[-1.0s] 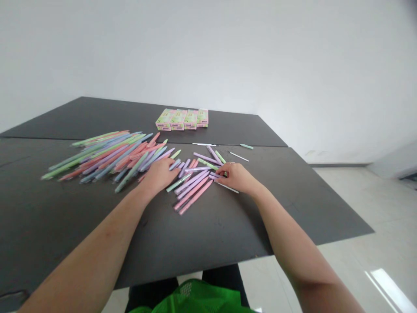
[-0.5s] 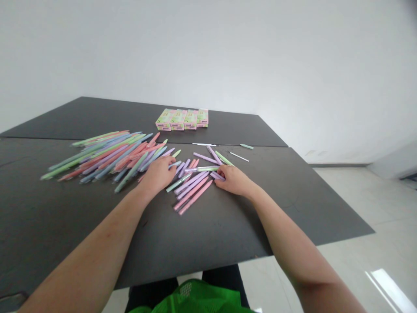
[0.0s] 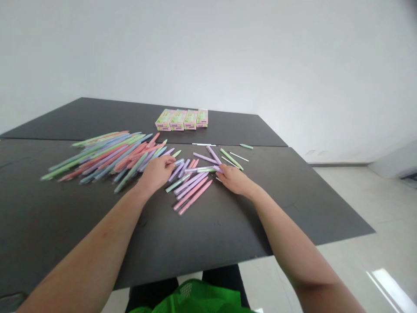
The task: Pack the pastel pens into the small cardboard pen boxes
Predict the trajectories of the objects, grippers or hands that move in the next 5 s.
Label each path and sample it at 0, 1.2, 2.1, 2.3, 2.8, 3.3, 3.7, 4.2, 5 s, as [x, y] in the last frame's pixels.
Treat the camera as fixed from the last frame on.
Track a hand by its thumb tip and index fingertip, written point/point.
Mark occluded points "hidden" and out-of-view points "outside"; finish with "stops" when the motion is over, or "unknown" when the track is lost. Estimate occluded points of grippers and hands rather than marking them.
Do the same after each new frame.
pale green pen barrel: [177, 183] [177, 183] [200, 172] [200, 172] [202, 173] [189, 168] [188, 166] [185, 165] [196, 165]
pale green pen cap: [246, 146] [246, 146] [246, 146] [246, 146] [246, 146] [246, 146] [246, 146] [243, 145] [220, 152]
lavender pen cap: [217, 170] hidden [225, 159] [224, 160] [218, 164] [228, 173] [227, 176] stops
lavender pen cap: hidden hidden hidden hidden [216, 165] [227, 175] [224, 178] stops
left hand: [174, 165]/[176, 161] [197, 177]/[195, 174] [188, 175]/[197, 168] [190, 174]/[198, 169] [203, 177]/[205, 174] [198, 169]/[192, 163] [197, 167]/[189, 162] [196, 164]/[190, 165] [195, 164]/[196, 163]

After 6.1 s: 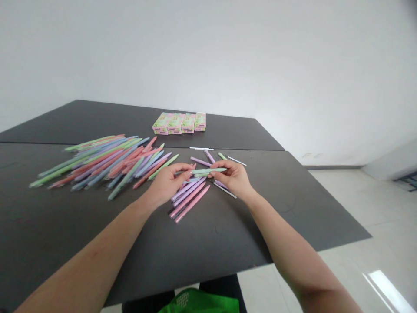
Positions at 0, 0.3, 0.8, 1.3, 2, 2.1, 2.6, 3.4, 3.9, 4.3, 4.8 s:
pale green pen barrel: [196, 172] [194, 173] [193, 173] [194, 174] [195, 173] [194, 173] [195, 172] [195, 172] [195, 173] [194, 164] [205, 164]
left hand: [195, 173]/[195, 171] [196, 175]/[197, 172] [194, 175]/[198, 170] [195, 175]/[199, 171] [193, 173]/[197, 169] [193, 173]/[197, 170] [192, 173]/[195, 169] [192, 173]/[195, 170] [191, 172]/[195, 170] [178, 160]/[181, 154] [176, 172]/[175, 169]
right hand: [210, 174]/[212, 169] [211, 170]/[211, 171] [211, 175]/[212, 169] [214, 166]/[215, 180] [215, 168]/[217, 180] [216, 165]/[217, 182] [215, 173]/[215, 172] [214, 172]/[215, 174] [213, 171]/[216, 180] [218, 164]/[221, 174] [224, 165]/[224, 172]

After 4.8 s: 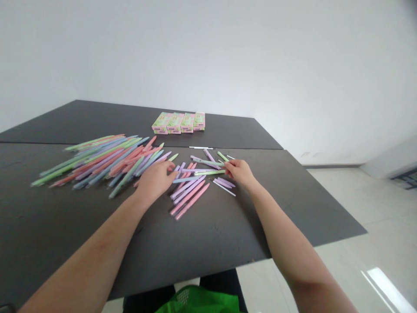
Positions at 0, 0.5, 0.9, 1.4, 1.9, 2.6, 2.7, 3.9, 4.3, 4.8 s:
lavender pen cap: [226, 182] [225, 182] [224, 181] [224, 180] [211, 170] [215, 173] [214, 174] stops
lavender pen barrel: [177, 170] [176, 170] [176, 171] [180, 166] [196, 173] [199, 177] stops
left hand: [176, 171]/[175, 168] [179, 174]/[175, 173] [179, 174]/[175, 179] [183, 168]/[185, 163] [195, 177]/[202, 168] [196, 180]/[205, 173] stops
right hand: [224, 164]/[224, 171] [222, 177]/[222, 179] [221, 180]/[224, 182] [223, 179]/[225, 182] [209, 172]/[206, 171] [207, 178]/[206, 174] [206, 179]/[205, 175] [211, 171]/[215, 183] [211, 175]/[212, 173] [211, 168]/[216, 185]

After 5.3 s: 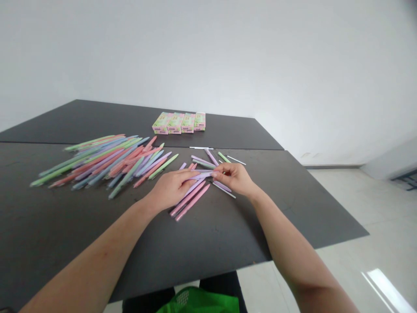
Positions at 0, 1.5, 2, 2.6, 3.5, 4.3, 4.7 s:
lavender pen cap: [211, 174] [220, 165] [220, 168] [220, 168] hidden hidden hidden
lavender pen barrel: [199, 177] [204, 165] [204, 166] [204, 166] hidden hidden hidden
lavender pen barrel: [183, 167] [183, 167] [180, 169] [179, 162] [196, 171] stops
lavender pen cap: [222, 186] [222, 186] [222, 186] [218, 182] [222, 169] [220, 171] [216, 171]
left hand: [195, 180]/[204, 172] [178, 172]/[178, 168] [179, 175]/[176, 181] [176, 167]/[175, 165] [191, 175]/[197, 169] stops
right hand: [212, 175]/[214, 178] [221, 163]/[223, 165] [224, 169]/[224, 171] [219, 183]/[222, 185] [215, 172]/[213, 169] [211, 171]/[213, 175] [217, 167]/[216, 171]

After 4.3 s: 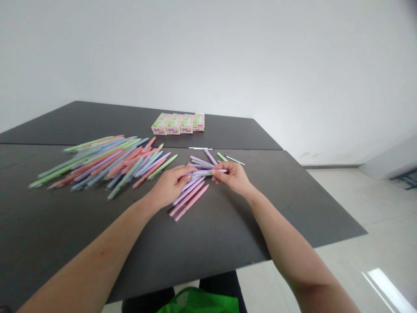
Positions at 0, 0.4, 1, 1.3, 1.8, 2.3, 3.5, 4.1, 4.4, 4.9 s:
right hand: [210, 171]/[212, 175] [216, 167]/[215, 171] [217, 164]/[219, 179] [216, 170]/[216, 168] [217, 163]/[219, 179] [216, 170]/[217, 172] [217, 165]/[216, 176] [216, 164]/[216, 179] [215, 172]/[216, 164] [215, 165]/[217, 178]

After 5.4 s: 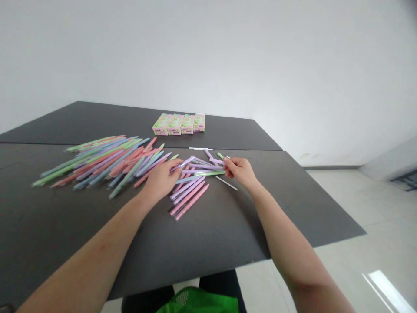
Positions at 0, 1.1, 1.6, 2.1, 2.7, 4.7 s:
lavender pen barrel: [182, 163] [182, 171] [181, 170] [181, 168] [185, 167] [172, 164]
lavender pen cap: [218, 162] [211, 179] stops
left hand: [181, 168]/[184, 163] [187, 174]/[183, 176] [185, 173]/[182, 170] [183, 171]/[183, 169] [182, 172]/[184, 169] [169, 175]/[177, 174]
right hand: [222, 158]/[223, 171] [217, 174]/[218, 177] [216, 174]/[215, 176] [220, 168]/[218, 169] [229, 163]/[228, 156] [195, 123]/[203, 127]

